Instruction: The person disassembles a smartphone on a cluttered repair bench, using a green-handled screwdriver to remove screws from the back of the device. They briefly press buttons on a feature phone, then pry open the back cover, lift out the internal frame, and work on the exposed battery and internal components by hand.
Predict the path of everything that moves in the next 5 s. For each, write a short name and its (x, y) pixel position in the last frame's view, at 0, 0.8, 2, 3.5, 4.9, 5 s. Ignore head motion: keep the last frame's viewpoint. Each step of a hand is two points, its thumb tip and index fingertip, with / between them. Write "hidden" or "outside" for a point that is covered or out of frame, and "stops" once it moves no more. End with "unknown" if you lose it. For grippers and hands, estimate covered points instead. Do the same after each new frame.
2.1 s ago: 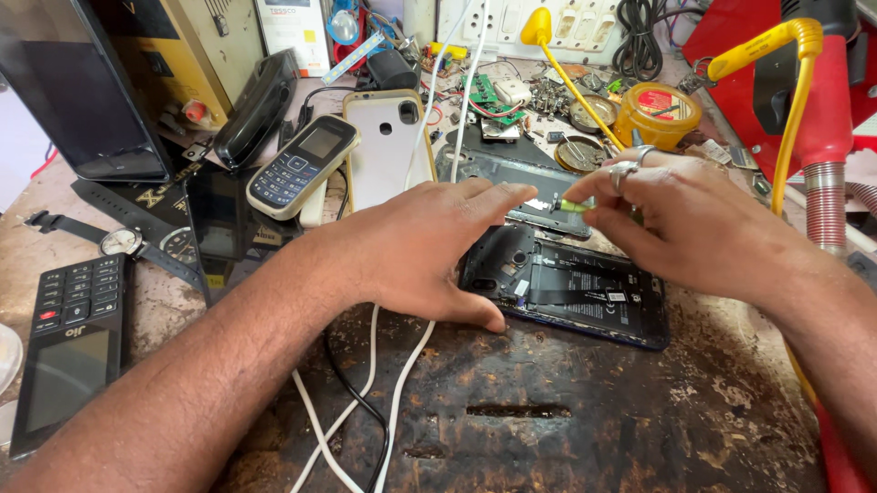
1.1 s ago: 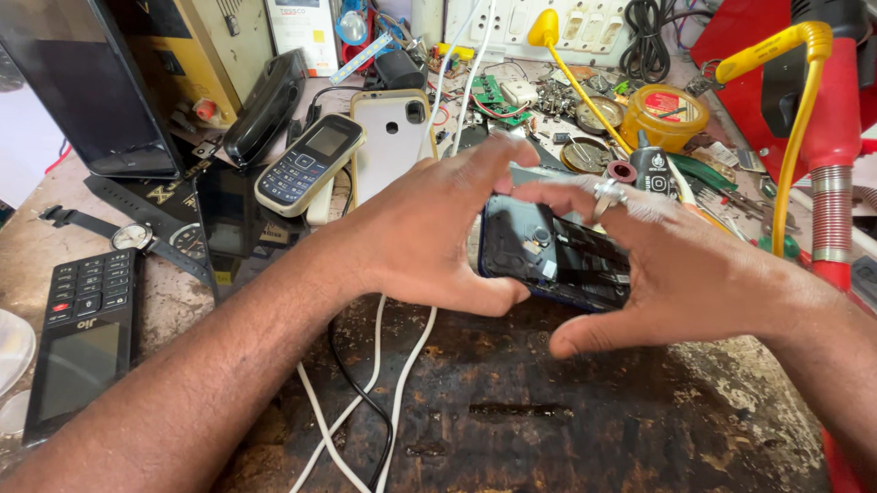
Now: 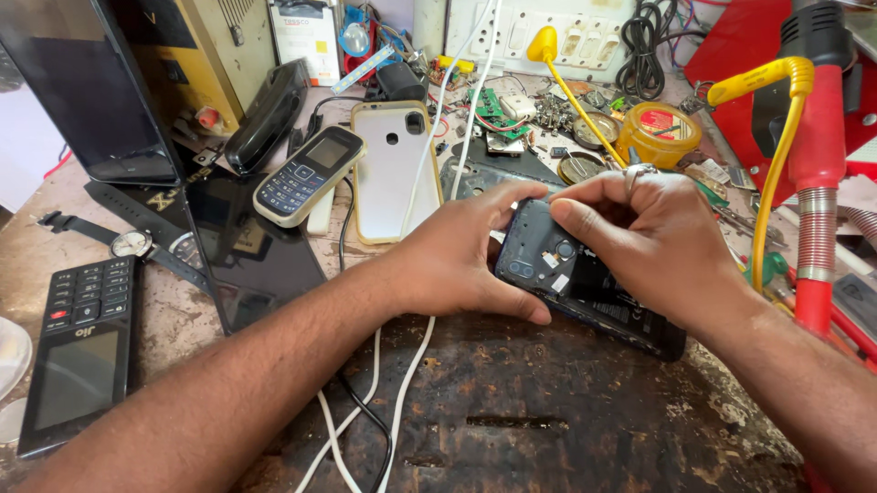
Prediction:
opened blue smartphone: (592, 281) (595, 286) (594, 279) (598, 288) (584, 252) (583, 251)
black motherboard cover plate: (537, 249) (544, 257) (551, 260) (541, 247) (534, 229) (533, 227)
left hand: (538, 322)/(548, 196) (546, 328)/(546, 216) (551, 330)/(555, 218) (551, 312)/(535, 227) (548, 296)/(527, 199) (551, 296)/(531, 196)
right hand: (564, 212)/(562, 206) (563, 240)/(561, 213) (548, 328)/(542, 222) (585, 276)/(555, 236) (585, 265)/(571, 240) (598, 271)/(571, 244)

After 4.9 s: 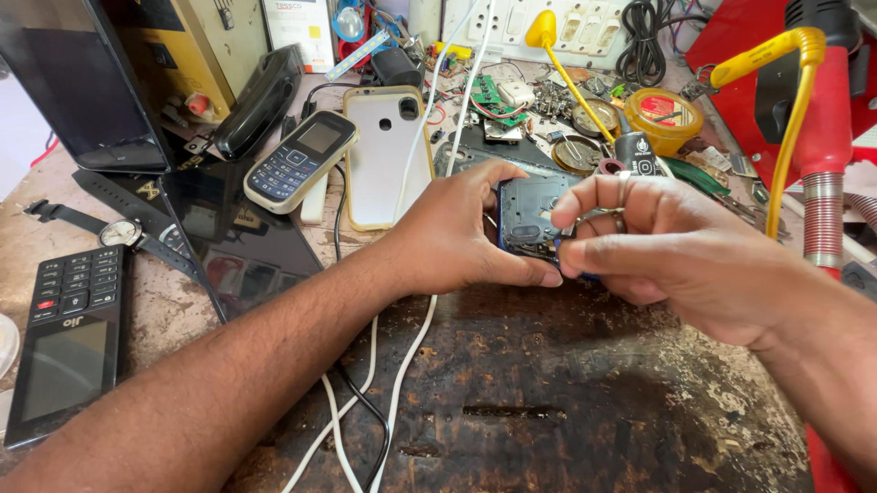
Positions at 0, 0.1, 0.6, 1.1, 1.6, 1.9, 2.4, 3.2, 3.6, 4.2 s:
opened blue smartphone: (582, 240) (582, 238) (588, 246) (592, 265) (588, 274) (586, 275) (592, 243) (535, 277) (526, 276) (533, 285)
black motherboard cover plate: (532, 216) (531, 215) (536, 220) (543, 218) (542, 221) (544, 222) (574, 183) (593, 172) (598, 167) (606, 176)
left hand: (546, 284)/(525, 186) (549, 285)/(530, 184) (547, 290)/(529, 183) (549, 295)/(539, 186) (547, 302)/(545, 187) (549, 303)/(546, 189) (570, 262)/(556, 121) (524, 165)/(604, 215) (530, 160)/(584, 214) (529, 160)/(582, 199)
right hand: (584, 253)/(569, 227) (597, 258)/(570, 231) (589, 224)/(581, 147) (575, 239)/(571, 173) (565, 230)/(556, 179) (579, 255)/(578, 191) (581, 210)/(582, 137) (598, 186)/(601, 130) (595, 180)/(595, 140) (596, 185)/(599, 156)

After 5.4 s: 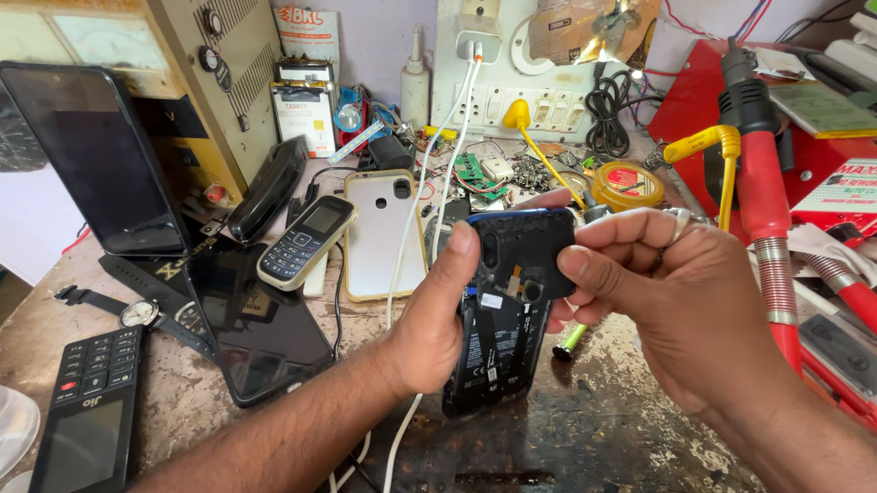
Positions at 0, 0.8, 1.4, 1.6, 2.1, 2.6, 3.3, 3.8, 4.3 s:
opened blue smartphone: (502, 318) (512, 321) (495, 311) (504, 313) (503, 318) (488, 298) (508, 318) (496, 306) (523, 370)
black motherboard cover plate: (523, 256) (530, 259) (514, 264) (520, 250) (528, 247) (588, 194) (558, 226) (538, 246) (538, 246)
left hand: (456, 221)/(554, 202) (459, 232)/(561, 199) (435, 203)/(527, 218) (436, 208)/(526, 196) (436, 201)/(546, 204) (413, 198)/(526, 223) (435, 200)/(564, 230) (419, 159)/(492, 168) (490, 322)/(511, 282)
right hand: (580, 261)/(580, 245) (582, 250)/(566, 255) (552, 265)/(557, 264) (578, 246)/(567, 244) (587, 229)/(567, 241) (626, 177)/(615, 183) (582, 229)/(590, 217) (529, 309)/(507, 293) (558, 354)/(547, 336)

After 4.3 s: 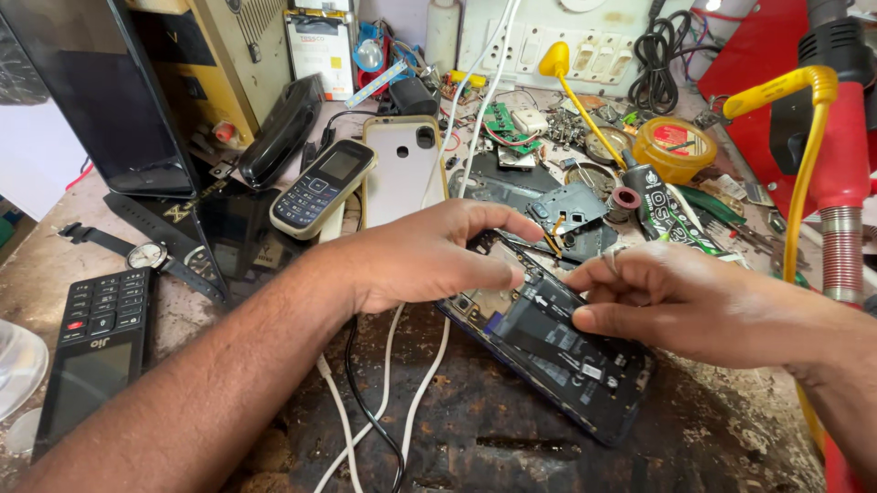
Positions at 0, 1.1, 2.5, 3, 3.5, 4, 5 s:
opened blue smartphone: (545, 336) (567, 368) (577, 364) (571, 368) (576, 361) (572, 359) (567, 361)
left hand: (517, 284)/(539, 243) (477, 385)/(526, 259) (482, 378)/(517, 282) (485, 380)/(516, 285) (480, 377)/(513, 290) (475, 374)/(519, 284) (477, 373)/(520, 278)
right hand: (583, 321)/(570, 303) (576, 352)/(587, 287) (553, 312)/(565, 295) (546, 309)/(543, 281) (569, 299)/(567, 284) (573, 317)/(552, 300) (588, 334)/(545, 305)

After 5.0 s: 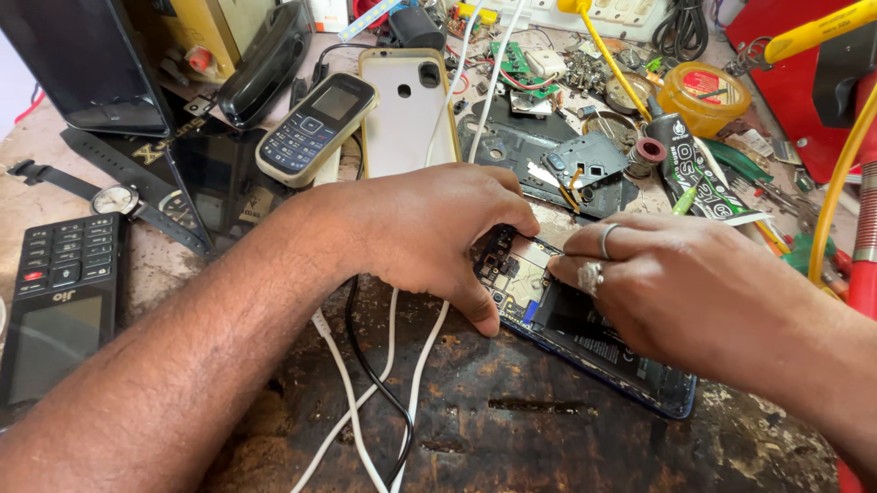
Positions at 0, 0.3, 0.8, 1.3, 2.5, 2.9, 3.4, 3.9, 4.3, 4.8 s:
opened blue smartphone: (582, 322) (583, 319) (569, 330) (573, 327) (537, 282) (534, 284) (534, 280) (535, 281) (596, 316) (594, 322)
right hand: (603, 295)/(558, 264) (600, 284)/(555, 260) (564, 322)/(550, 312) (556, 304)/(533, 284) (579, 352)/(561, 326) (570, 316)/(560, 296) (558, 319)/(566, 293) (562, 323)/(569, 298) (578, 248)/(590, 237) (568, 265)/(590, 240)

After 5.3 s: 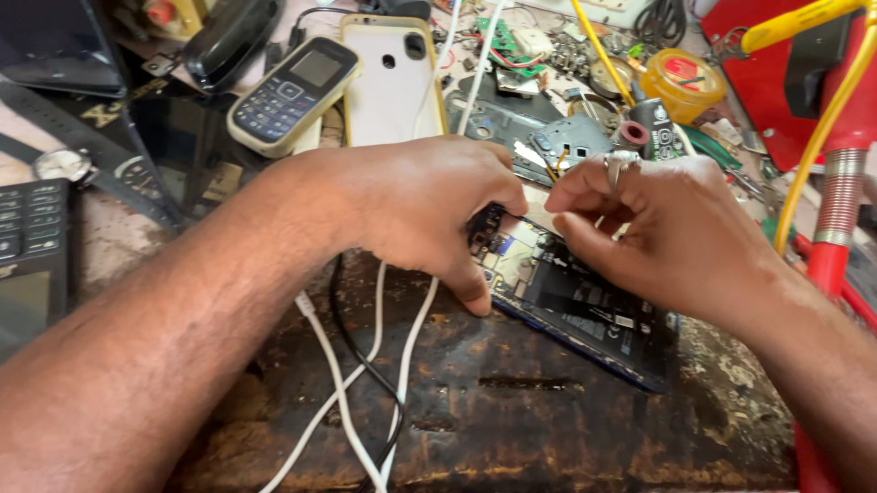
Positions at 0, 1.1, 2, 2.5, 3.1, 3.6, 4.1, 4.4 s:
opened blue smartphone: (573, 297) (514, 255) (556, 305) (559, 297) (552, 225) (545, 221) (553, 233) (554, 233)
left hand: (474, 311)/(506, 222) (476, 311)/(508, 224) (479, 315)/(511, 226) (479, 317)/(522, 214) (486, 274)/(555, 132) (478, 272)/(543, 140) (477, 271)/(539, 138) (475, 273)/(535, 138)
right hand: (563, 223)/(560, 205) (523, 297)/(535, 281) (550, 303)/(545, 264) (591, 355)/(557, 294) (575, 300)/(577, 267) (540, 302)/(537, 264) (596, 262)/(580, 244) (594, 248)/(579, 240)

